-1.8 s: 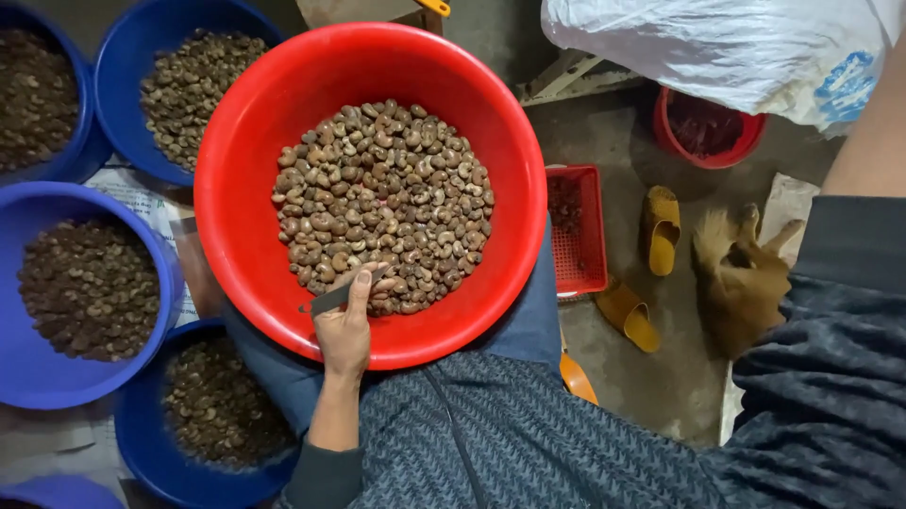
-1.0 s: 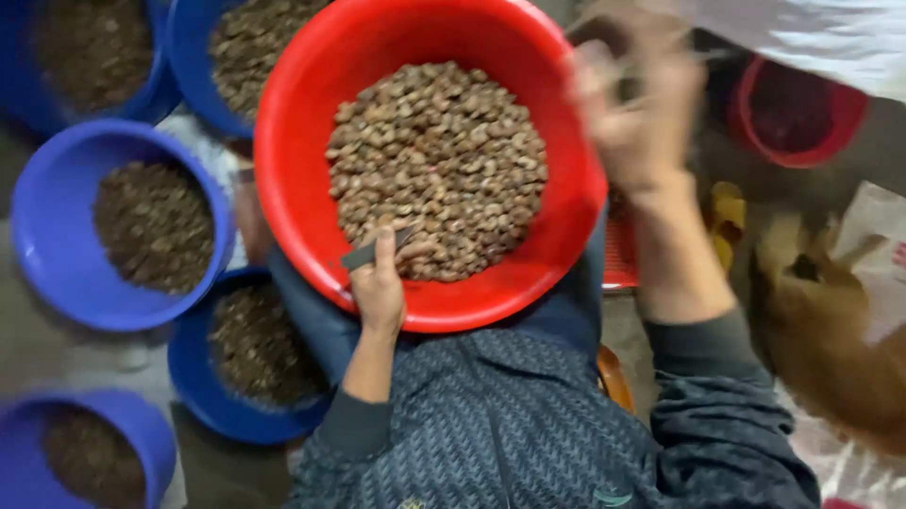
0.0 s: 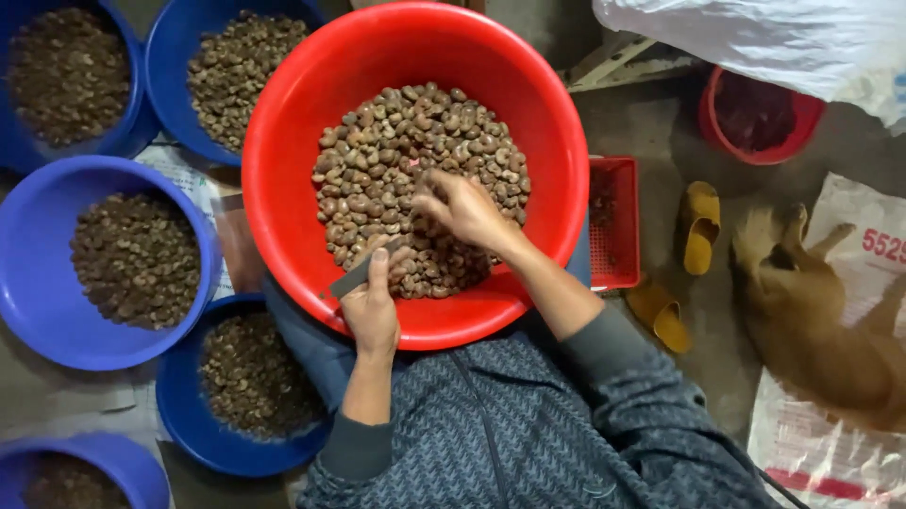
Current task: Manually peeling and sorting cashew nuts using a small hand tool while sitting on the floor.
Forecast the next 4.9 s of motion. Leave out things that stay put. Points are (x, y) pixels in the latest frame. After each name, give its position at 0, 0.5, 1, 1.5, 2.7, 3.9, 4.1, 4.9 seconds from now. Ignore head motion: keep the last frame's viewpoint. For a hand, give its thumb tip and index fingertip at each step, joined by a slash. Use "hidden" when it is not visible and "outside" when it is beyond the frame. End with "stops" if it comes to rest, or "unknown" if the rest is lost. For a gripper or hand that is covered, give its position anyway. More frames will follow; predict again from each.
small flat metal peeling knife: (355, 276) (371, 280) (368, 282) (365, 281) (385, 284) (385, 275) (382, 277) (390, 279)
handful of cashew nuts: hidden (422, 273) (420, 271) (418, 266) (439, 270) (436, 261) (431, 263) (439, 262)
left hand: (386, 255)/(389, 241) (404, 260)/(407, 246) (398, 260)/(403, 246) (396, 260)/(402, 245) (420, 265)/(429, 254) (417, 262)/(424, 249) (417, 262)/(423, 251) (428, 266)/(432, 257)
right hand: (419, 203)/(421, 187) (423, 255)/(420, 241) (423, 250)/(417, 235) (423, 258)/(422, 237) (431, 271)/(431, 242) (439, 264)/(432, 234) (436, 266)/(432, 239) (435, 267)/(435, 244)

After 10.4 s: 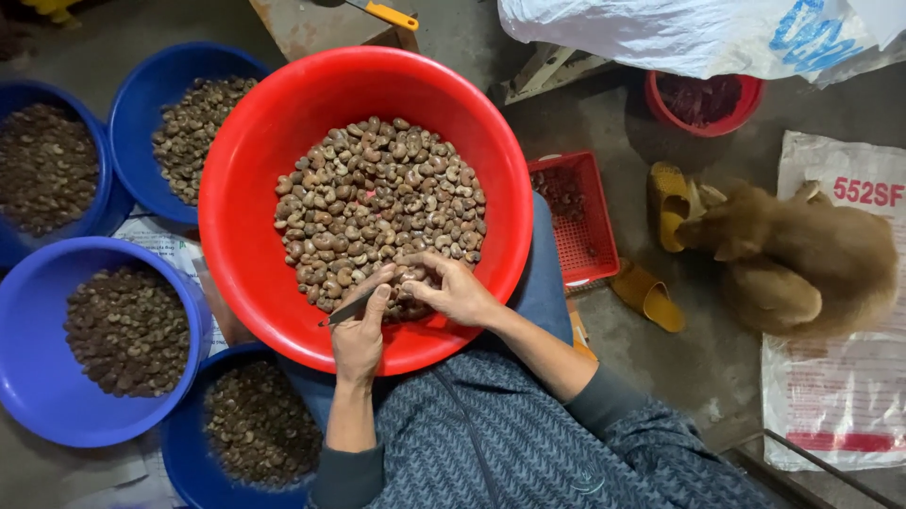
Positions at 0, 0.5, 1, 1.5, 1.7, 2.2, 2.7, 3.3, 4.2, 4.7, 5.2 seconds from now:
small flat metal peeling knife: (354, 305) (357, 309) (358, 306) (355, 304) (349, 302) (351, 302) (350, 304) (355, 298) (336, 301) (320, 309) (305, 314)
handful of cashew nuts: (406, 283) (409, 282) (409, 279) (408, 280) (405, 279) (407, 276) (408, 277) (594, 154) hidden hidden hidden
left hand: (391, 287)/(394, 276) (390, 287)/(394, 276) (395, 287)/(401, 277) (391, 282)/(396, 270) (386, 280)/(392, 269) (387, 282)/(392, 272) (388, 280)/(393, 272) (384, 276)/(391, 268) (357, 278)/(366, 266) (342, 280)/(347, 266) (319, 288)/(322, 272)
right hand: (406, 289)/(401, 264) (406, 292)/(401, 267) (406, 289)/(401, 264) (408, 288)/(402, 261) (406, 289)/(400, 262) (405, 285)/(400, 259) (404, 286)/(401, 261) (574, 155)/(589, 138) (390, 237)/(382, 223) (397, 229)/(392, 223) (353, 247)/(345, 242)

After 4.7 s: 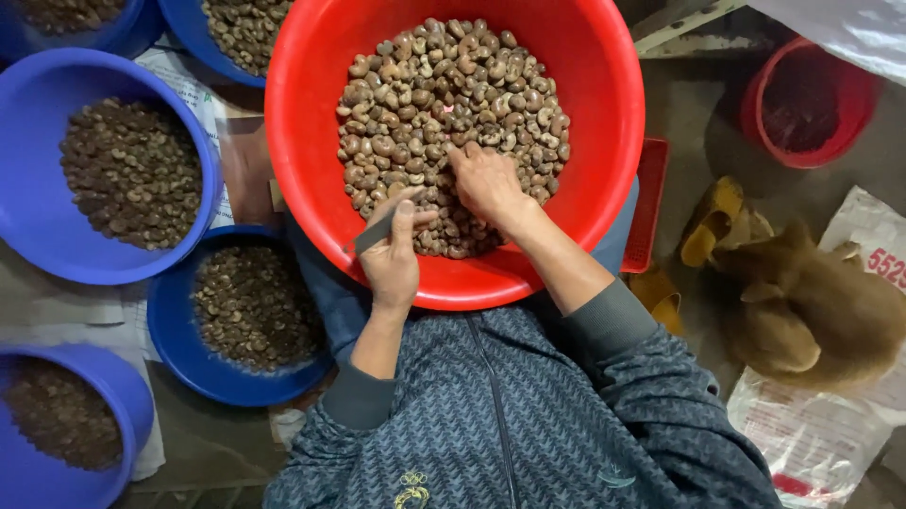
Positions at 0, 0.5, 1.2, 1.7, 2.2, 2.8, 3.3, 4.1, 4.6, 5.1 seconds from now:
small flat metal peeling knife: (378, 230) (361, 231) (411, 233) (405, 238) (389, 234) (396, 235) (397, 235) (403, 239) (396, 237) (389, 236)
left hand: (411, 206)/(419, 192) (385, 207)/(391, 189) (445, 215)/(453, 201) (445, 220)/(453, 208) (416, 217)/(423, 201) (428, 219)/(434, 205) (434, 218)/(442, 205) (441, 220)/(447, 209) (435, 221)/(441, 208) (425, 221)/(432, 206)
right hand: (459, 165)/(453, 156) (408, 168)/(400, 160) (462, 212)/(457, 191) (458, 223)/(458, 201) (445, 221)/(446, 195) (453, 215)/(450, 190) (465, 204)/(453, 191) (459, 215)/(443, 192) stops

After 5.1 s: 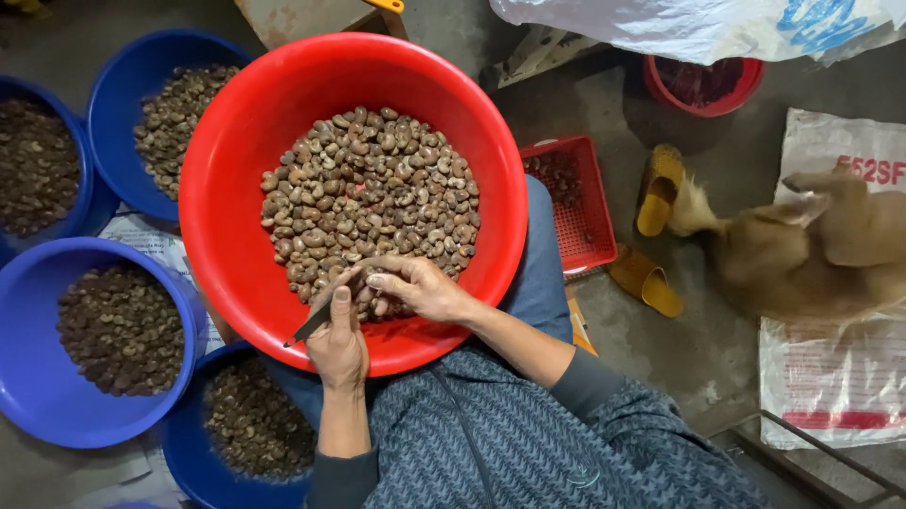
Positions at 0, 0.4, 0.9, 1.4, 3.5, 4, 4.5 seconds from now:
handful of cashew nuts: (372, 290) (388, 278) (573, 188) hidden hidden hidden hidden
right hand: (374, 277)/(360, 261) (387, 261)/(373, 243) (571, 166)/(573, 159) (521, 148)/(521, 123) (363, 288)/(350, 272) (373, 282)/(360, 270) (398, 301)/(393, 287)

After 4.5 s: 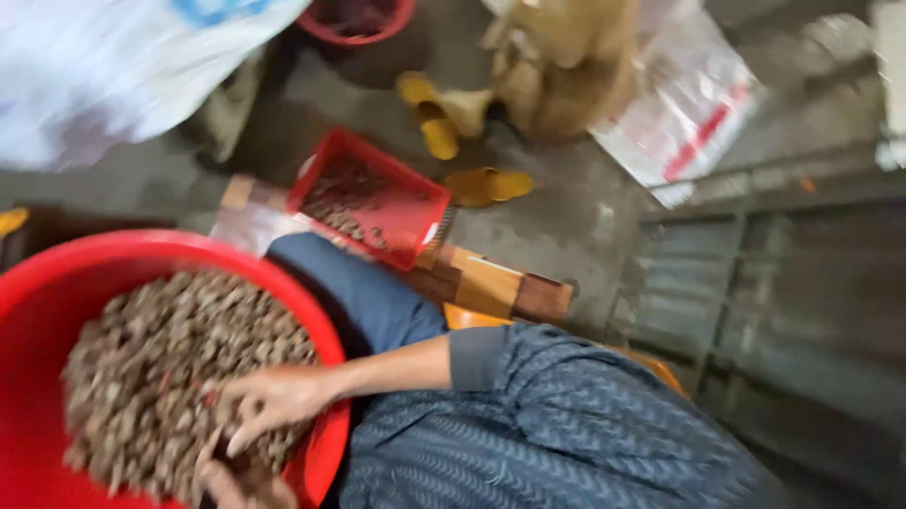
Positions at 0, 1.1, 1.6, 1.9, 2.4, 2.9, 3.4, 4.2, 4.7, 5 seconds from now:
handful of cashew nuts: hidden (272, 404) (276, 401) (273, 399) (274, 361) (346, 193) hidden hidden hidden hidden
right hand: (244, 451)/(241, 434) (273, 419)/(250, 395) (283, 411)/(260, 390) (277, 411)/(258, 389) (258, 382)/(244, 353) (330, 196)/(332, 174) (230, 270)/(213, 258) (246, 393)/(238, 388) (261, 415)/(246, 405) (266, 420)/(247, 404)

